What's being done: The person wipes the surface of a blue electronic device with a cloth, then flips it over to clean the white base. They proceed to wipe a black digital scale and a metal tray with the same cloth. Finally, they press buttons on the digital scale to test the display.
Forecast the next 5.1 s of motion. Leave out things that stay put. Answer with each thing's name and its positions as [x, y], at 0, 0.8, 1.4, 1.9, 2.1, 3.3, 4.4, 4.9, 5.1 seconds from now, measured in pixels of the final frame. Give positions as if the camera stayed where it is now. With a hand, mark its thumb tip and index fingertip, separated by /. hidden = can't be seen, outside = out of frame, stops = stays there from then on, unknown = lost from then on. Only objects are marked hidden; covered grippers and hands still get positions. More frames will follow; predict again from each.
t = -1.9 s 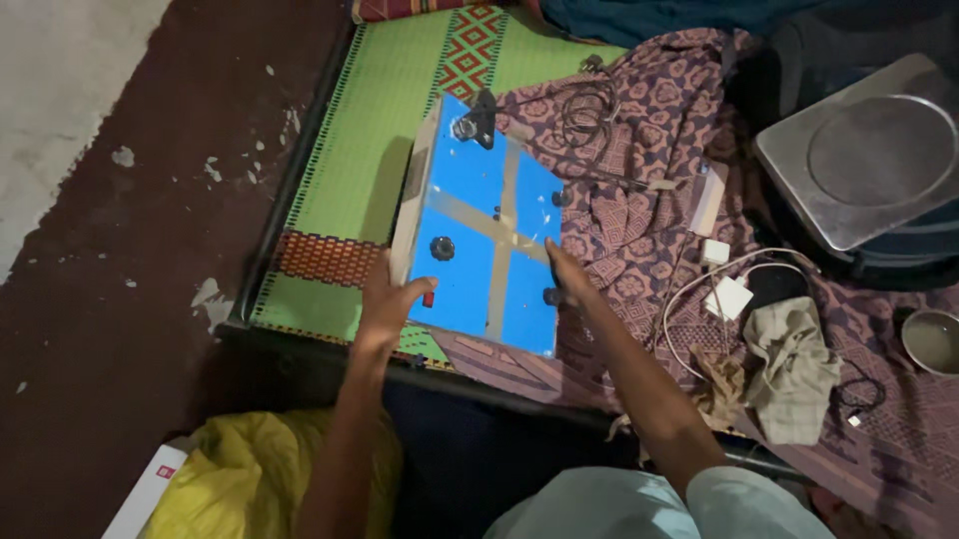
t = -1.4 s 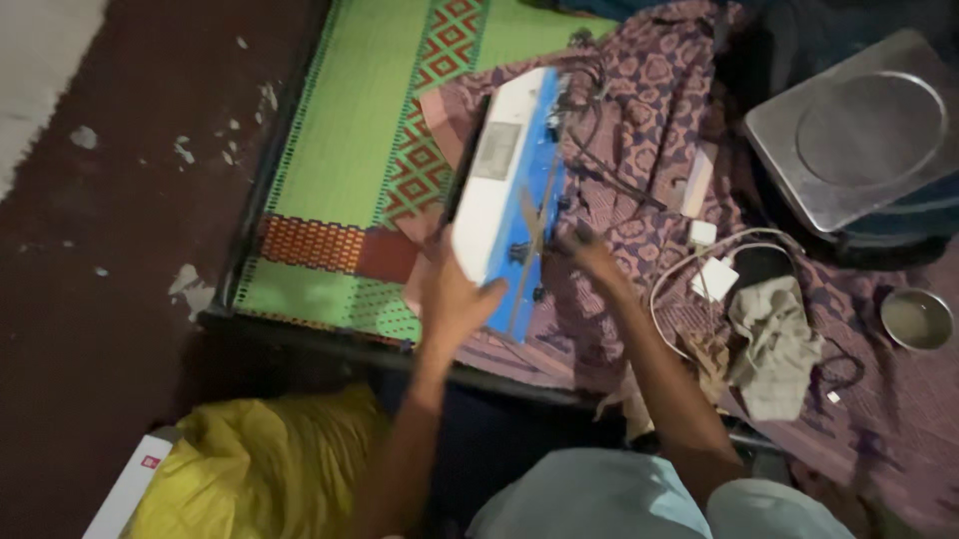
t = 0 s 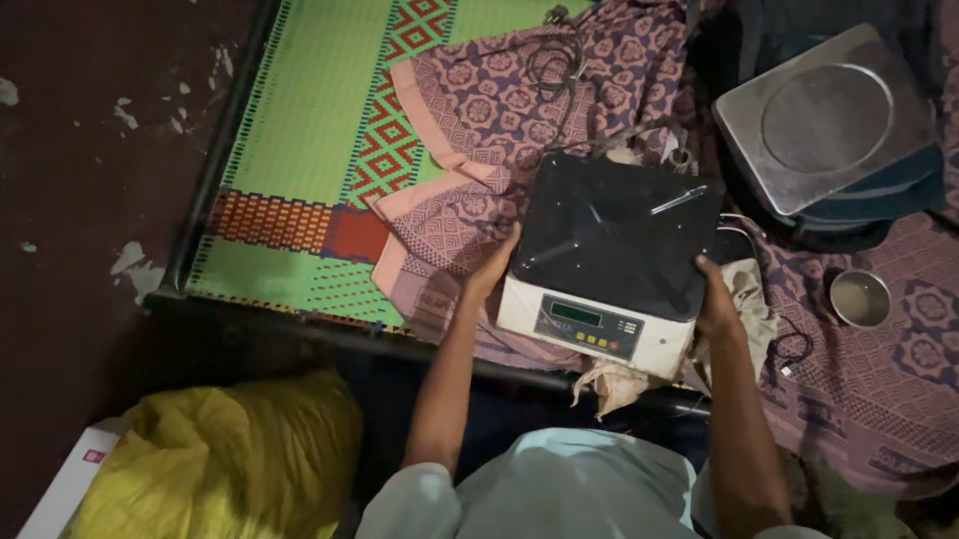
digital scale with black top and blue underside: [611, 262] [520, 221] [519, 223] [518, 215] stops
beige cloth: [613, 386] [613, 386] [613, 386] [635, 343] [678, 312] [583, 282] [530, 179] [552, 227] [571, 200]
left hand: [514, 230]/[528, 233] [439, 201]/[435, 200] [427, 211]/[425, 208] [494, 271]/[490, 263] [617, 346]/[606, 273] [528, 240]/[529, 215] [418, 267]/[406, 257] [433, 210]/[427, 201] [440, 214]/[425, 203]
right hand: [700, 259]/[680, 251] [597, 206]/[581, 207] [637, 274]/[656, 251] [640, 359]/[639, 350] [699, 296]/[693, 277] [597, 238]/[586, 226] [435, 178]/[432, 144] [498, 255]/[496, 218] [534, 204]/[539, 167]

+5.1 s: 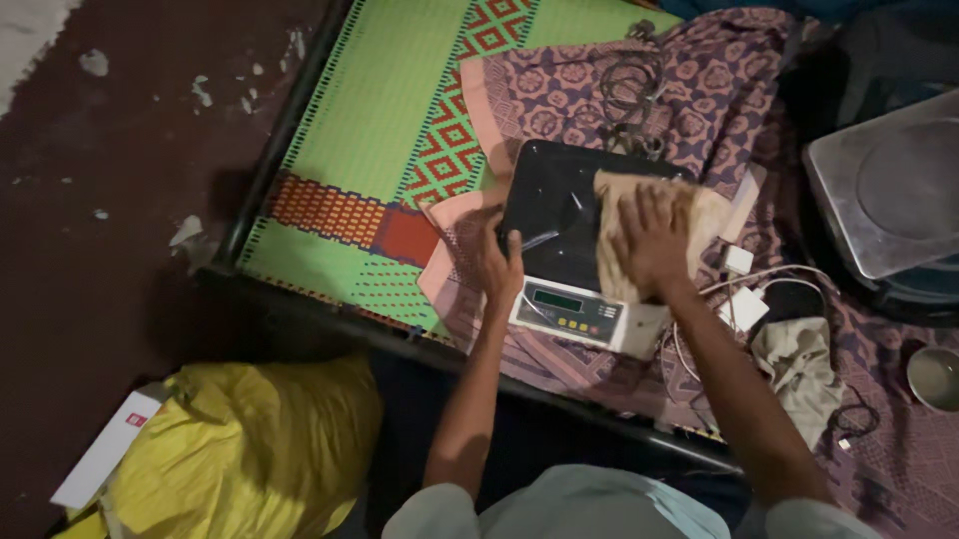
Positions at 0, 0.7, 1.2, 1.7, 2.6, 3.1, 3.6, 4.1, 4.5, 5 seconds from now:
beige cloth: [655, 237] [595, 193] [651, 205] [633, 192] [657, 259] [666, 217] [651, 295] [612, 308] [665, 337] [586, 326]
right hand: [614, 235]/[625, 196] [513, 189]/[523, 147] [619, 196]/[645, 160] [545, 171]/[560, 132] [622, 257]/[658, 222] [644, 199]/[681, 173] [608, 325]/[608, 301] [522, 317]/[522, 293] [595, 337]/[608, 322] [501, 328]/[502, 310]

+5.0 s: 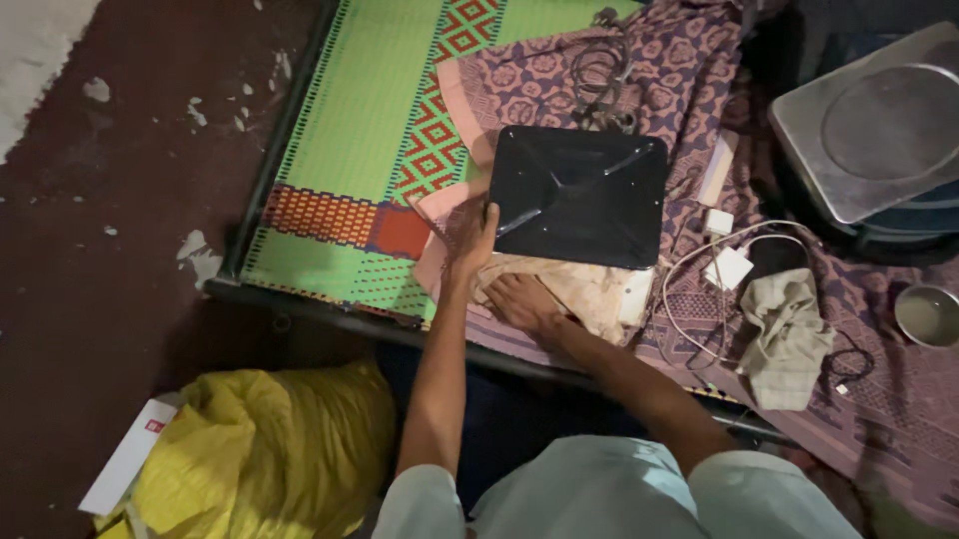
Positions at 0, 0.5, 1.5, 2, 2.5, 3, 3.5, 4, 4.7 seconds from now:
beige cloth: [569, 295] [664, 317] [710, 346] [672, 356] stops
off-white checked cloth: [784, 338] [784, 338] [795, 319] [685, 290] [616, 245] [655, 312] [603, 239] [514, 223] [507, 201]
left hand: [493, 205]/[486, 190] [500, 210]/[481, 191] [689, 350]/[697, 292] [665, 292]/[651, 249] [524, 211]/[534, 212] [569, 249]/[570, 208] [477, 244]/[472, 231] [476, 255]/[459, 245] [480, 258]/[463, 253]
right hand: [490, 307]/[489, 290] [624, 340]/[625, 319] [794, 347]/[807, 347] [725, 289]/[708, 265] [754, 271]/[728, 281] [737, 275]/[712, 275] [600, 255]/[606, 239] [490, 228]/[478, 208] [487, 214]/[484, 185]

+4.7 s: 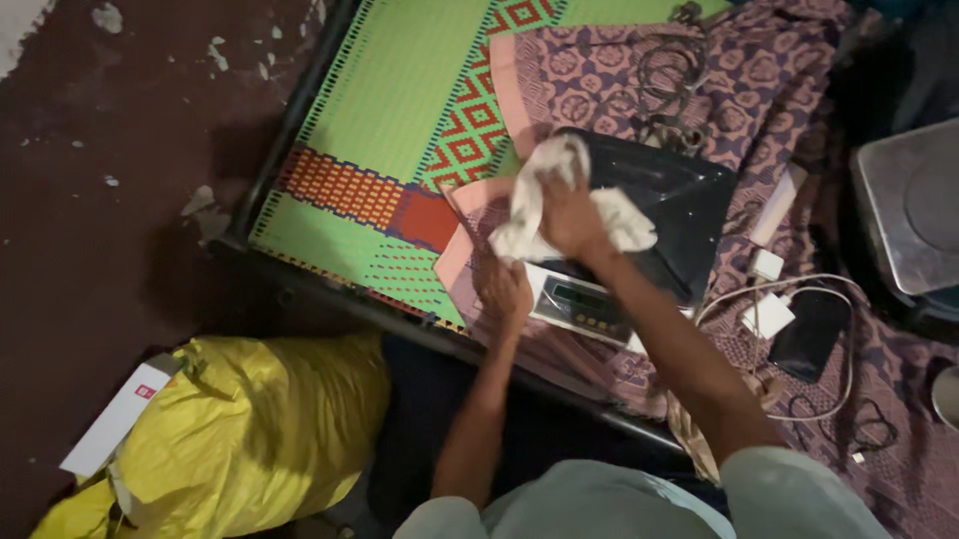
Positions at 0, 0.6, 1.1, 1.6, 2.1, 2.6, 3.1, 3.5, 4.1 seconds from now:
off-white checked cloth: [562, 210] [662, 243] [601, 236] [658, 229] [580, 177] [686, 214] [666, 364] [715, 365] [723, 363]
left hand: [520, 263]/[501, 253] [531, 265]/[506, 244] [532, 264]/[505, 246] [536, 266]/[506, 245] [534, 266]/[504, 249] [509, 263]/[502, 254] [516, 275]/[509, 280] [539, 279]/[527, 288] [537, 286]/[550, 278]
right hand: [538, 221]/[540, 188] [666, 255]/[685, 242] [578, 246]/[581, 213] [634, 230]/[657, 198] [543, 172]/[549, 140] [676, 211]/[712, 185] [686, 350]/[691, 329] [719, 356]/[731, 332] [731, 350]/[740, 336]

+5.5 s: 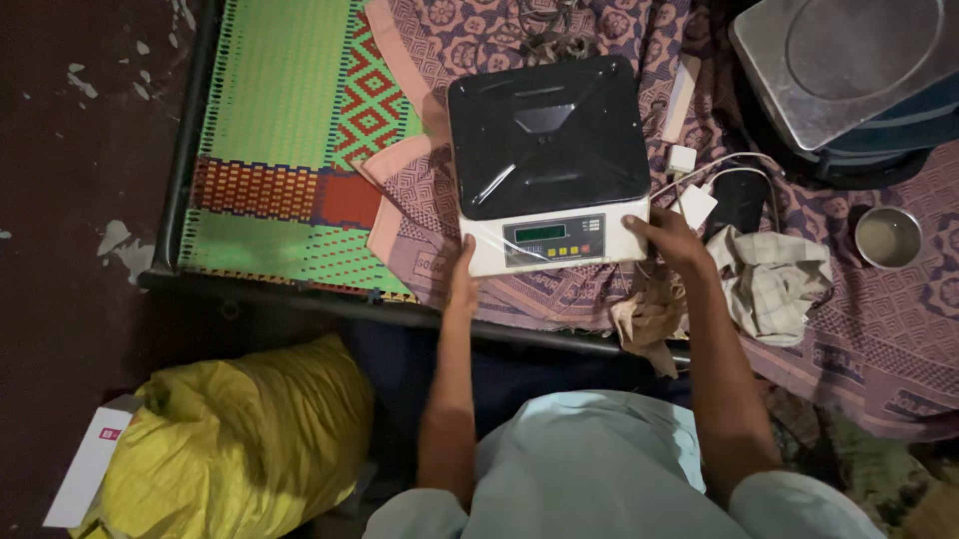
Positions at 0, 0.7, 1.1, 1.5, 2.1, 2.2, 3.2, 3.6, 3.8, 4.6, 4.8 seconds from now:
left hand: [469, 239]/[467, 236] [468, 235]/[461, 235] [470, 236]/[463, 234] [469, 236]/[472, 231] [470, 239]/[467, 234] [469, 238]/[469, 233] [467, 176]/[437, 163] [521, 155]/[494, 116] stops
right hand: [628, 220]/[633, 224] [629, 226]/[628, 231] [643, 227]/[634, 238] [653, 241]/[635, 233] [635, 251]/[650, 238] [643, 244]/[664, 230] [571, 144]/[592, 108] [572, 146]/[591, 109] [573, 145]/[591, 110] [597, 254]/[648, 227] [583, 250]/[644, 218]

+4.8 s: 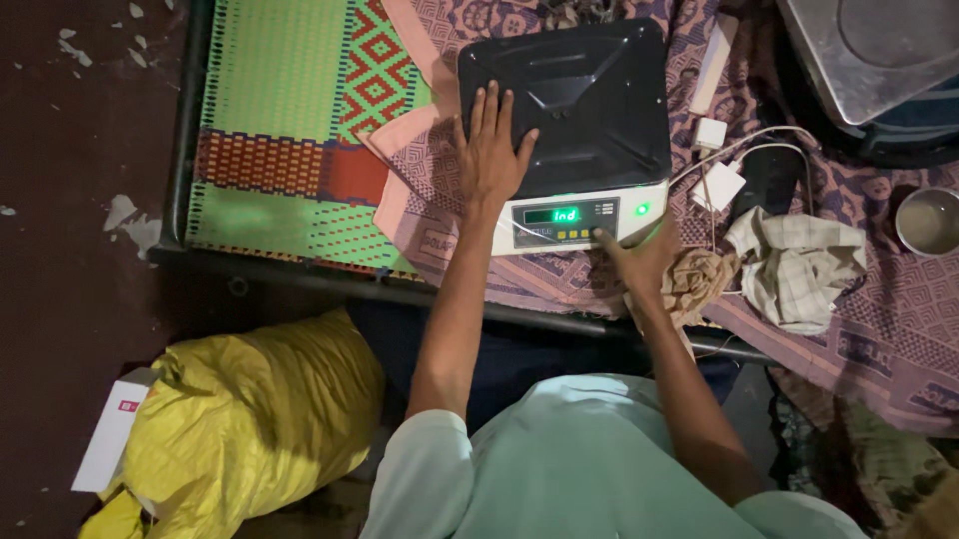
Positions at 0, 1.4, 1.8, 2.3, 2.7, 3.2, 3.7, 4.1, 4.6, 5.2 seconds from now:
left hand: [534, 132]/[505, 91] [534, 135]/[506, 95] [534, 135]/[504, 96] [535, 134]/[505, 95] [536, 135]/[506, 97] [536, 134]/[508, 96] [535, 136]/[506, 98] [535, 137]/[506, 99] [533, 133]/[504, 97] [456, 191]/[460, 175]
right hand: [596, 235]/[662, 201] [598, 242]/[662, 203] [601, 240]/[664, 203] [612, 245]/[662, 204] [644, 239]/[666, 206] [634, 249]/[640, 243] [602, 239]/[618, 242] stops

